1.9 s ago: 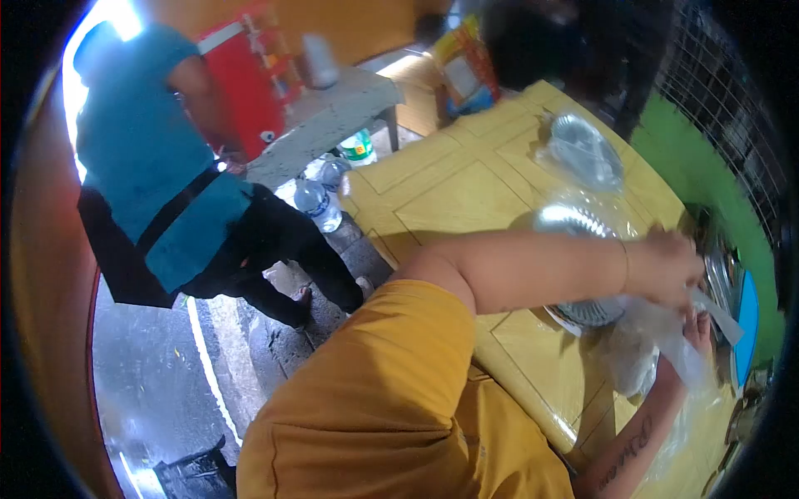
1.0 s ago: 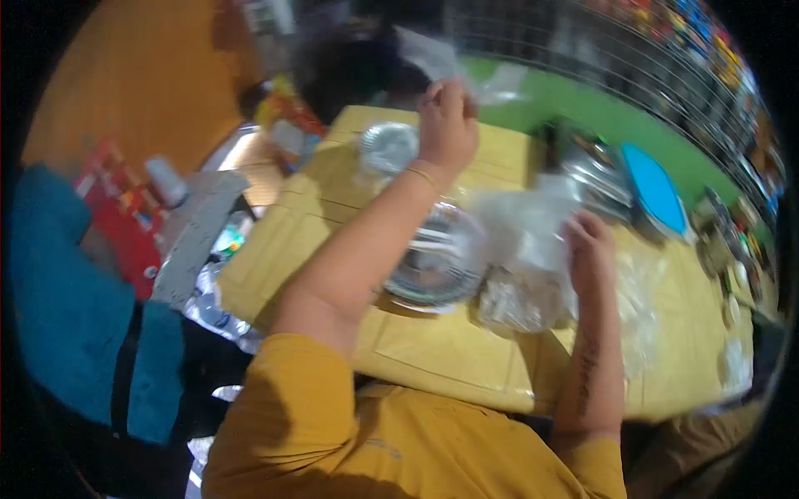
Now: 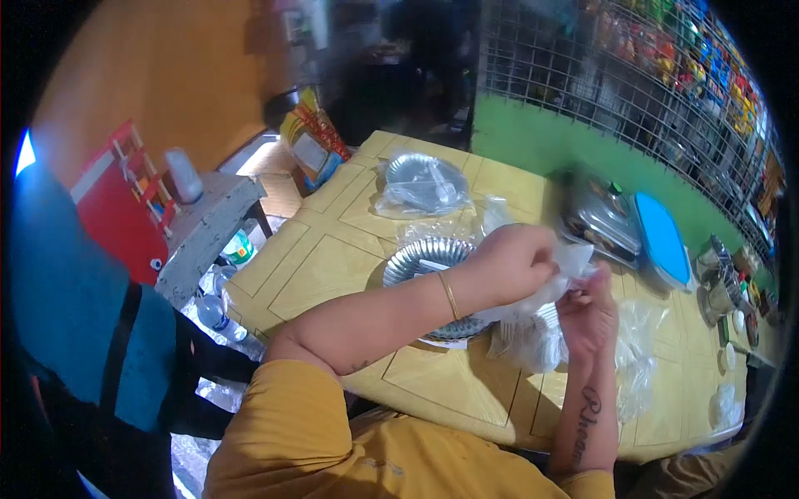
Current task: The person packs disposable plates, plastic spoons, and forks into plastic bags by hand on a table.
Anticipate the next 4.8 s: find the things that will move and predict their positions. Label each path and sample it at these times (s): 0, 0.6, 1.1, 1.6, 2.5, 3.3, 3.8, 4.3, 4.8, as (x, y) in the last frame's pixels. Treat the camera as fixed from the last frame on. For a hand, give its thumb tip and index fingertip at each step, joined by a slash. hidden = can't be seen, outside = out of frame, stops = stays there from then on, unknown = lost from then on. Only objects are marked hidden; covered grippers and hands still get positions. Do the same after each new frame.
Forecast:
clear plastic bag: (549, 281) (546, 295) (567, 271) (534, 238) (537, 260) (521, 218) (517, 227) (497, 203) (482, 197)
silver plate with plastic spoon and fork: (431, 268) (431, 268) (431, 268) (431, 268) (435, 279) (467, 268) (469, 243) (459, 225) (455, 220)
left hand: (551, 268)/(540, 262) (541, 298)/(564, 244) (494, 312)/(517, 317) (453, 240)/(454, 229) (395, 248)/(392, 236) (412, 244)/(411, 240) (420, 244)/(419, 234) (416, 235)/(409, 232) (416, 240)/(408, 238)
right hand: (604, 273)/(598, 266) (562, 306)/(571, 291) (616, 272)/(615, 253) (605, 262)/(591, 240) (589, 268)/(587, 243) (519, 266)/(536, 208) (513, 291)/(529, 232) (497, 293)/(507, 249) (482, 286)/(485, 250)

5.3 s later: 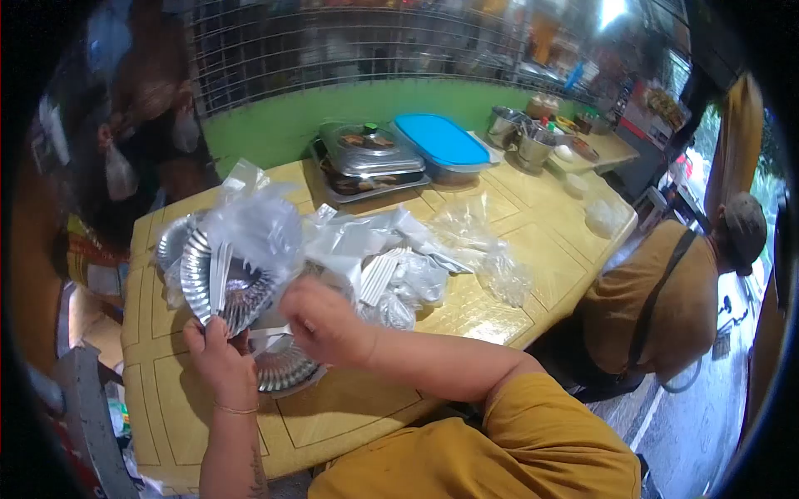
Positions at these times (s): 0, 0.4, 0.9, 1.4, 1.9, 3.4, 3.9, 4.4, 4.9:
clear plastic bag: (256, 227) (276, 255) (301, 243) (278, 278) (287, 266) (190, 226) (192, 239) stops
silver plate with plastic spoon and fork: (237, 268) (258, 260) (283, 256) (268, 286) (283, 268) (189, 228) (191, 239) stops
clear plastic bag: hidden hidden hidden hidden hidden (288, 245) (316, 241) (364, 213) (319, 283)
left hand: (217, 315)/(211, 309) (225, 316)/(218, 319) (262, 320)/(244, 317) (171, 300)/(194, 290) (202, 306)/(202, 316) (157, 242)/(156, 248) (290, 232)/(279, 219) (322, 212)/(310, 217) (300, 254)/(277, 263)
right hand: (294, 317)/(285, 311) (286, 380)/(272, 371) (289, 299)/(277, 300) (300, 323)/(293, 322) (312, 298)/(307, 304) (300, 328)/(298, 332) (377, 207)/(373, 210) (348, 224)/(364, 191) (349, 241)/(364, 201)

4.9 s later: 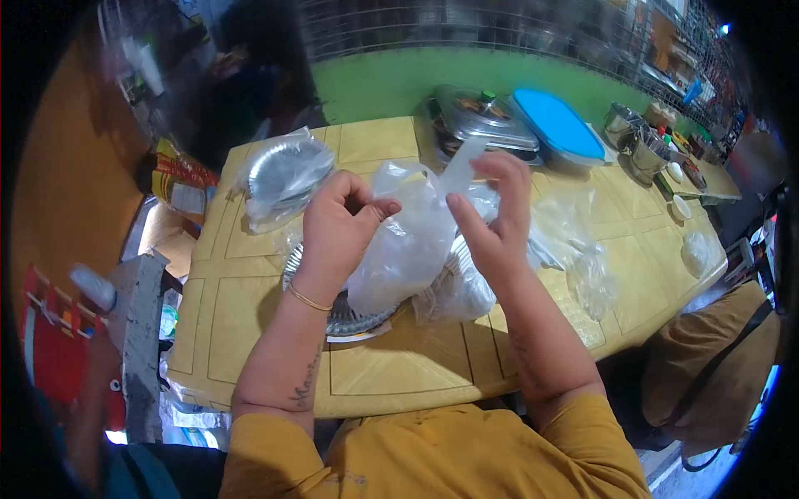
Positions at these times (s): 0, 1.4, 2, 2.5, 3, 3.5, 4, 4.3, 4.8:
clear plastic bag: (406, 237) (402, 275) (333, 304) (351, 307) (470, 243) (361, 264) (379, 270) (385, 267) (414, 202)
left hand: (394, 204)/(367, 209) (402, 244)/(399, 224) (390, 234)/(385, 220) (402, 239)/(395, 226) (415, 251)/(392, 245) (397, 238)/(381, 233) (405, 244)/(394, 236) (406, 243)/(393, 237) (354, 208)/(341, 207)
right hand: (449, 202)/(472, 164) (426, 237)/(431, 205) (407, 240)/(404, 213) (418, 229)/(423, 224) (418, 223)/(424, 207) (417, 227)/(418, 197) (419, 232)/(427, 210) (419, 235)/(429, 211) (507, 179)/(509, 166)

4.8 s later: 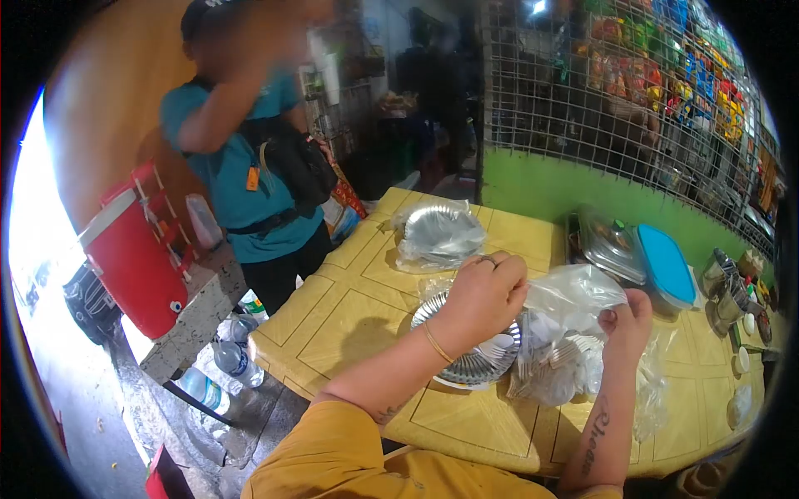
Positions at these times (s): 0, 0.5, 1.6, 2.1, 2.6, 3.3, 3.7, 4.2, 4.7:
clear plastic bag: (572, 297) (568, 305) (551, 289) (542, 292) (551, 270) (526, 290) (502, 293) (503, 297) (506, 309)
silver plate with plastic spoon and fork: (466, 337) (466, 337) (466, 337) (466, 337) (464, 336) (431, 356) (473, 345) (481, 311) (496, 308)
left hand: (522, 287)/(516, 283) (533, 293)/(534, 251) (526, 287)/(517, 244) (511, 264)/(508, 248) (426, 320)/(423, 309) (376, 330)/(374, 327) (415, 342)/(413, 338) (436, 324)/(429, 321) (459, 328)/(450, 329)
right hand: (618, 302)/(622, 292) (618, 318)/(618, 289) (597, 322)/(589, 314) (576, 323)/(585, 289) (588, 310)/(585, 287) (551, 322)/(570, 293) (530, 344)/(542, 294) (508, 360)/(498, 318) (507, 367)/(533, 330)

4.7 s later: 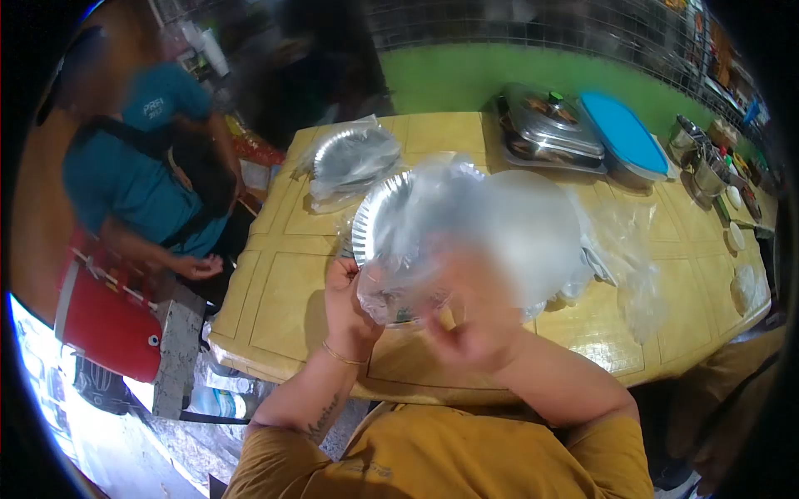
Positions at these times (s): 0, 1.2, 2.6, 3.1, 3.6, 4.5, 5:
clear plastic bag: (422, 225) (435, 215) (357, 158) (343, 159) stops
silver plate with plastic spoon and fork: (412, 227) (424, 215) (355, 157) (341, 158) stops
clear plastic bag: hidden hidden (508, 196) (508, 196) (498, 211) (508, 222) (513, 226)
left hand: (372, 265)/(366, 266) (327, 206)/(328, 212) (325, 163)/(323, 159) (343, 177)/(332, 166) (479, 234)/(482, 216) (497, 223)/(493, 214) (514, 210)/(505, 200)
right hand: (424, 307)/(434, 255) (478, 238)/(462, 231) (470, 234)/(469, 229) (569, 184)/(575, 171) (511, 240)/(516, 230) (504, 240)/(511, 222) (515, 225)/(520, 214)

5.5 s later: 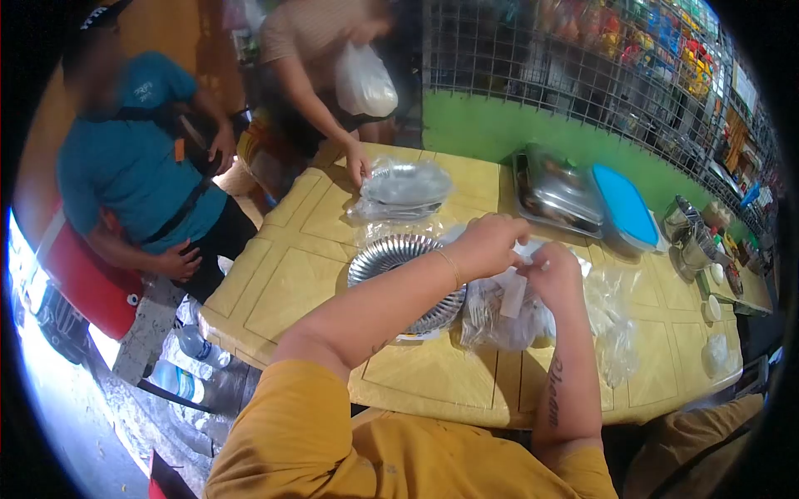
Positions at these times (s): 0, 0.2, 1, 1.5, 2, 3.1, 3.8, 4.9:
clear plastic bag: (522, 259) (522, 258) (520, 256) (527, 264) (521, 241) (545, 236) (547, 223) (514, 267)
left hand: (515, 253)/(519, 241) (509, 257)/(509, 251) (507, 254)/(507, 246) (525, 243)/(524, 236) (505, 192)/(506, 194) (511, 176)/(498, 167) (515, 272)/(504, 255) (464, 257)/(479, 235)
right hand: (525, 273)/(539, 265) (523, 271)/(537, 267) (534, 253)/(536, 251) (536, 248)/(541, 239) (542, 271)/(541, 256) (561, 243)/(558, 234) (535, 250)/(533, 259) (573, 261)/(577, 233)

